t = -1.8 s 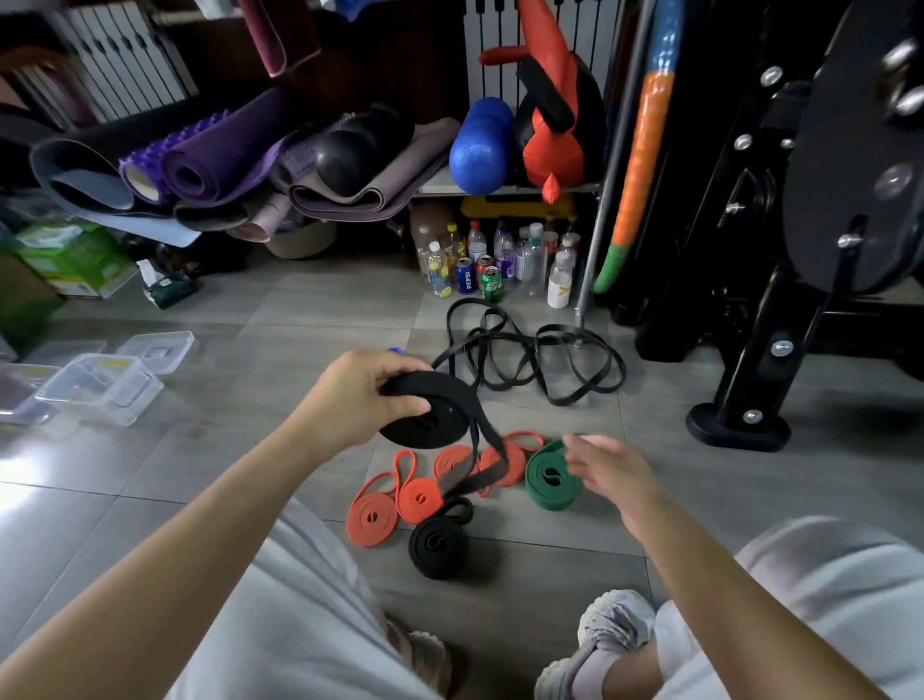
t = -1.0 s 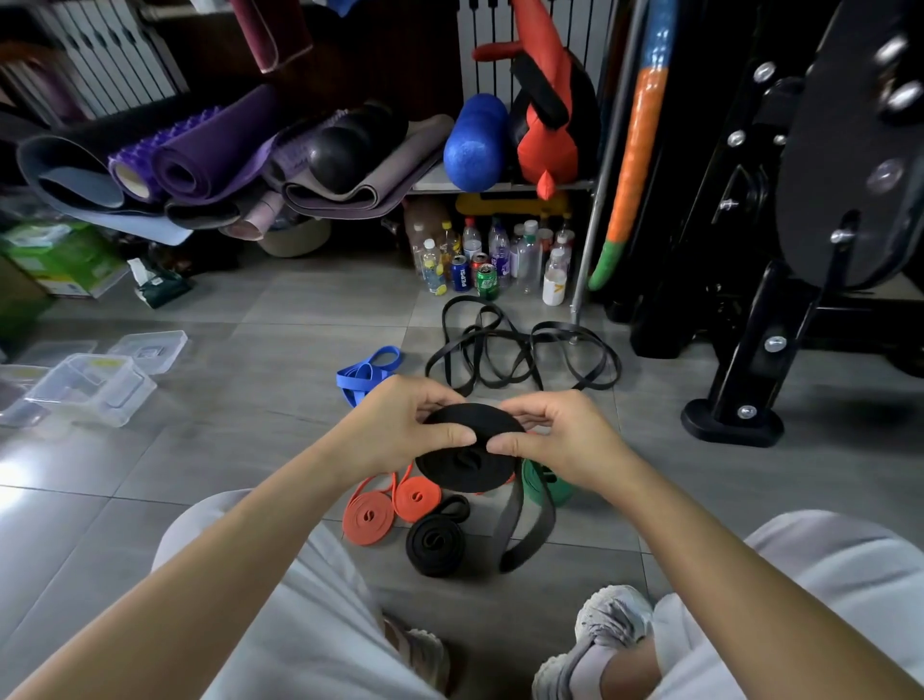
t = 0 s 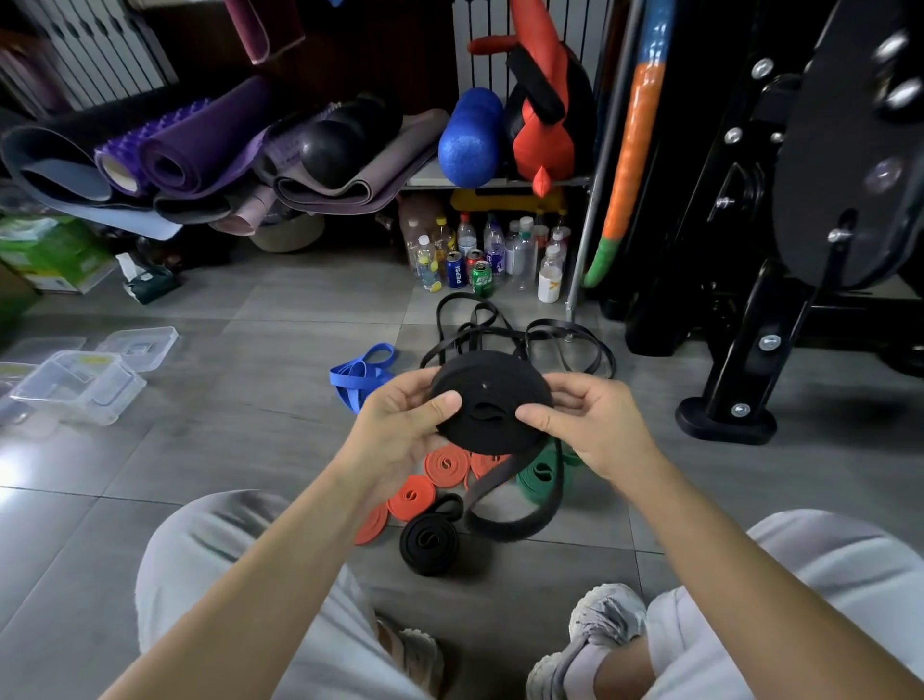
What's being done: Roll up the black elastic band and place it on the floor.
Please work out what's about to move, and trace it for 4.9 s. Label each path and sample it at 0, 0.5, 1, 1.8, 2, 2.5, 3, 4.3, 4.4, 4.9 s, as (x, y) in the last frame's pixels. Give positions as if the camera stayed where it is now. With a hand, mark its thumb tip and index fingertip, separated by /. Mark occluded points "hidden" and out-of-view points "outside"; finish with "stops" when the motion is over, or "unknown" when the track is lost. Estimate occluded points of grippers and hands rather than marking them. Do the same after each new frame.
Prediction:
black elastic band: (491, 404) (496, 436) (480, 411) (496, 432) (495, 461) (502, 455) (512, 474) (485, 542) (487, 534) (487, 534)
left hand: (461, 403)/(466, 375) (480, 435)/(485, 401) (459, 424)/(459, 383) (490, 436)/(483, 371) (495, 459)/(503, 423) (486, 458)/(488, 434) (505, 467)/(506, 460) (468, 543)/(454, 536) (461, 538)/(449, 531) (469, 440)/(472, 442)
right hand: (518, 418)/(520, 388) (498, 445)/(494, 401) (526, 424)/(522, 385) (529, 450)/(520, 421) (514, 464)/(509, 446) (554, 437)/(544, 417) (524, 469)/(537, 429) (490, 525)/(497, 502) (494, 517)/(502, 498) (532, 424)/(538, 411)

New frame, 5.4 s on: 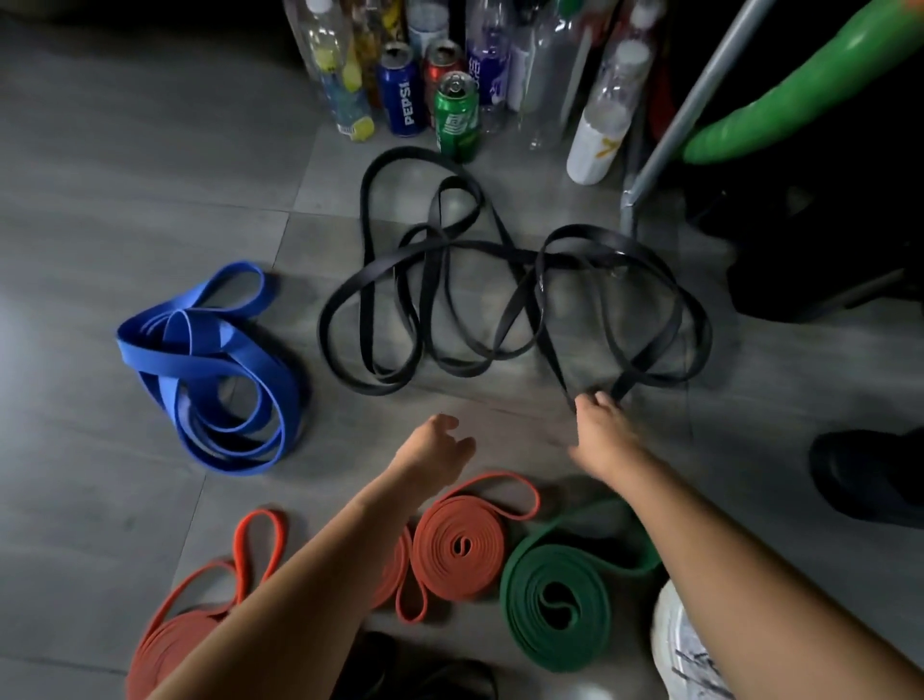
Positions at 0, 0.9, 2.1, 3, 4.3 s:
black elastic band: (614, 318) hidden hidden hidden outside
black elastic band: (437, 281) hidden hidden hidden (548, 585)

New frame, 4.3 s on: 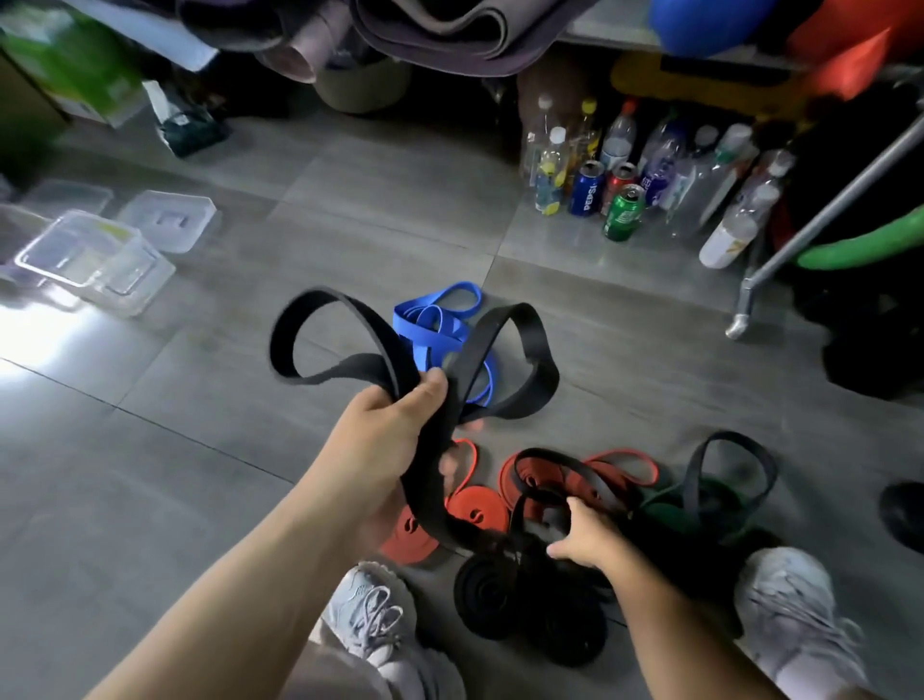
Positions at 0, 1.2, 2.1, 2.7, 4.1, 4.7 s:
black elastic band: (426, 397) (636, 593) (470, 291) (604, 290) (663, 607) hidden
black elastic band: (679, 505) hidden outside outside outside outside
left hand: (443, 367)/(459, 403) (610, 381)/(608, 396) (407, 38)/(494, 80) unknown

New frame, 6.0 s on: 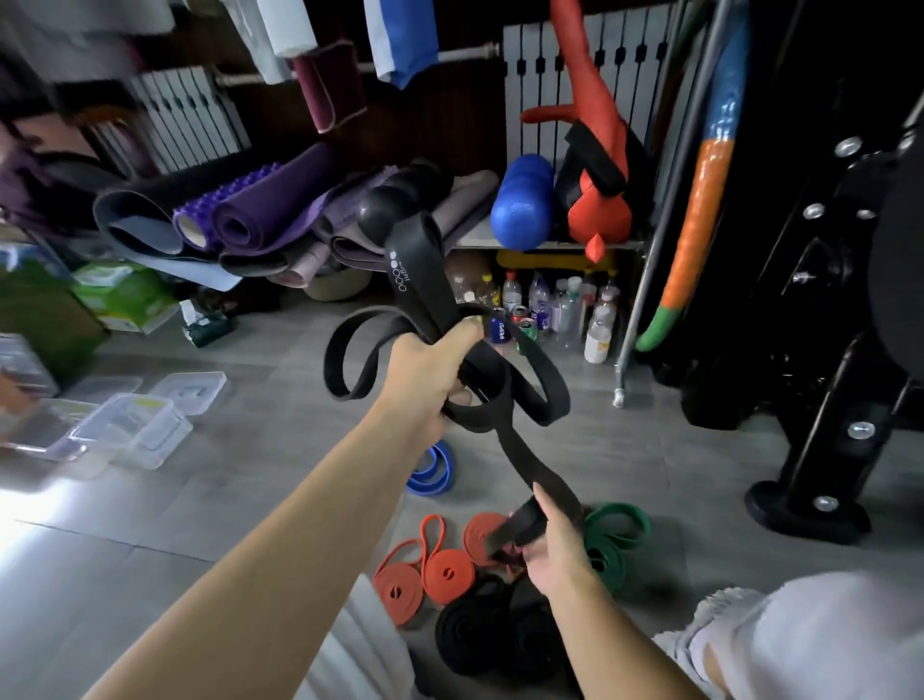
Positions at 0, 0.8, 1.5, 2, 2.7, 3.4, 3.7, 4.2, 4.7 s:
black elastic band: (462, 361) (470, 448) (457, 515) (399, 546) (391, 464) (399, 419) (389, 417) (439, 426) (482, 496)
black elastic band: (520, 531) (624, 493) (579, 295) (529, 271) (546, 415) (512, 321) (480, 330) (550, 540) (550, 540)
left hand: (474, 330)/(481, 351) (485, 430)/(475, 442) (466, 501)/(493, 523) (439, 538)/(441, 556) (424, 458)/(420, 478) (429, 423)/(423, 433) (420, 415)/(413, 426) (469, 450)/(450, 450) (470, 463)/(444, 458)
right hand: (526, 486)/(522, 491) (609, 341)/(613, 367) (622, 27)/(610, 57) (614, 27)/(603, 47) (533, 351)/(538, 346) (530, 284)/(545, 279) (503, 277)/(520, 274) (453, 398)/(453, 382) (543, 458)/(561, 451)

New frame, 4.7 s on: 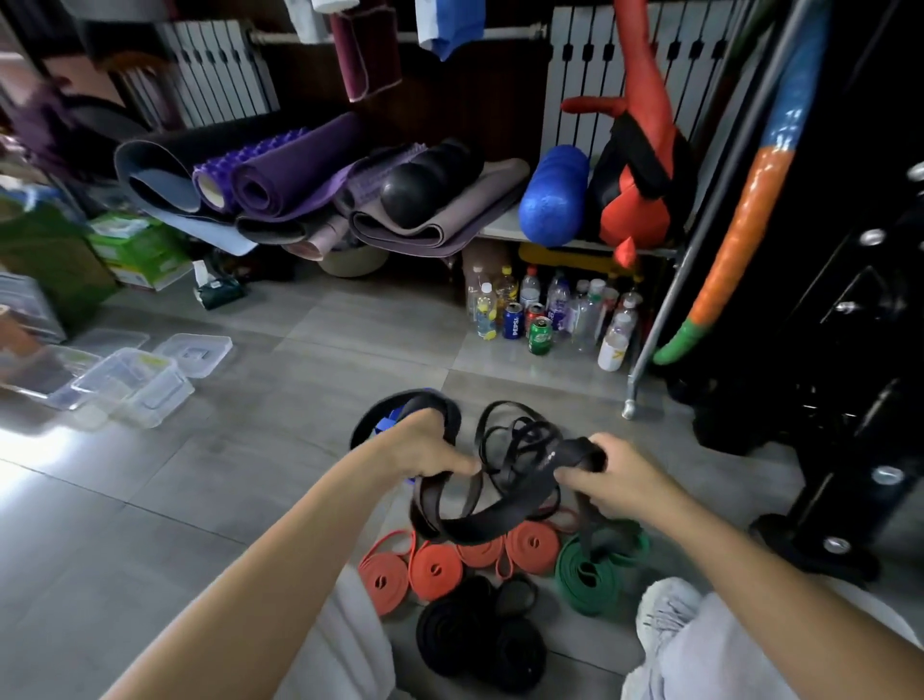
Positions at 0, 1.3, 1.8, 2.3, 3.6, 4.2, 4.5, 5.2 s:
black elastic band: (484, 505) (538, 493) (541, 477) (534, 473) (522, 468) (508, 459) (521, 508) (509, 473)
left hand: (475, 469)/(448, 460) (543, 487)/(547, 477) (525, 460)/(551, 432) (486, 482)/(505, 459) (516, 488)/(519, 458) (495, 464)/(512, 440) (523, 536)/(520, 460) (509, 487)/(517, 458)
right hand: (552, 471)/(572, 466) (556, 497)/(582, 466) (534, 530)/(537, 480) (543, 496)/(533, 483) (525, 479)/(521, 448) (503, 491)/(499, 462) (515, 523)/(508, 502) (510, 509)/(512, 485)

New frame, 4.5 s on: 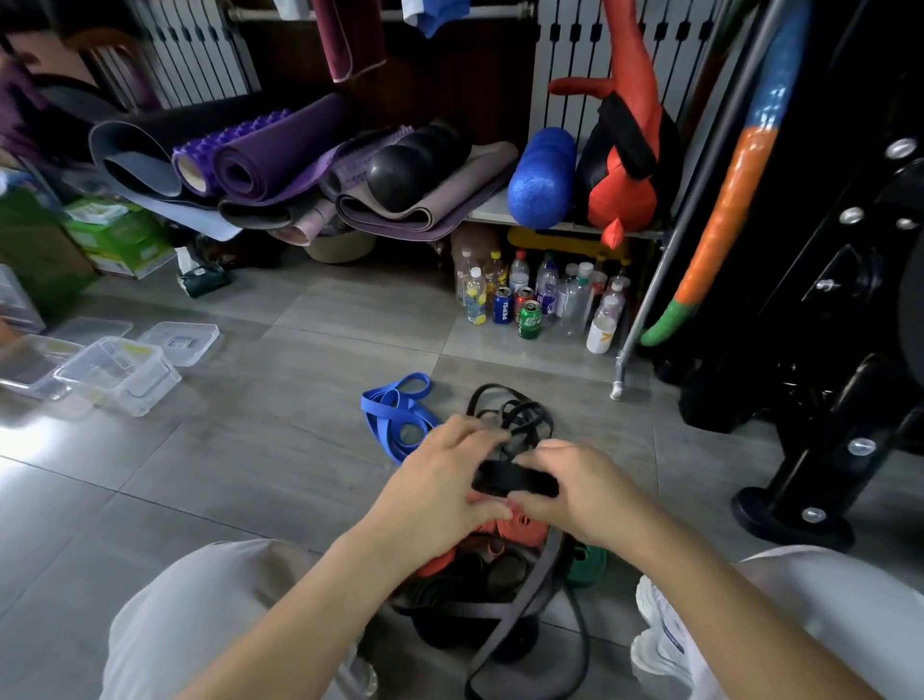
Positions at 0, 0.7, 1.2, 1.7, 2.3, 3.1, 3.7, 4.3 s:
black elastic band: (513, 479) (500, 443) (514, 492) (504, 434) (515, 489) (513, 470) (513, 462) (504, 435)
left hand: (515, 505)/(511, 433) (500, 455)/(508, 429) (501, 502)/(513, 484) (482, 447)/(496, 420) (499, 498)/(510, 471) (503, 490)/(502, 418) (499, 470)/(513, 443) (492, 452)/(489, 415)
right hand: (506, 494)/(500, 474) (501, 478)/(503, 454) (506, 515)/(502, 499) (515, 466)/(512, 445) (503, 504)/(502, 477) (516, 489)/(516, 476) (516, 482)/(521, 446) (512, 471)/(514, 441)

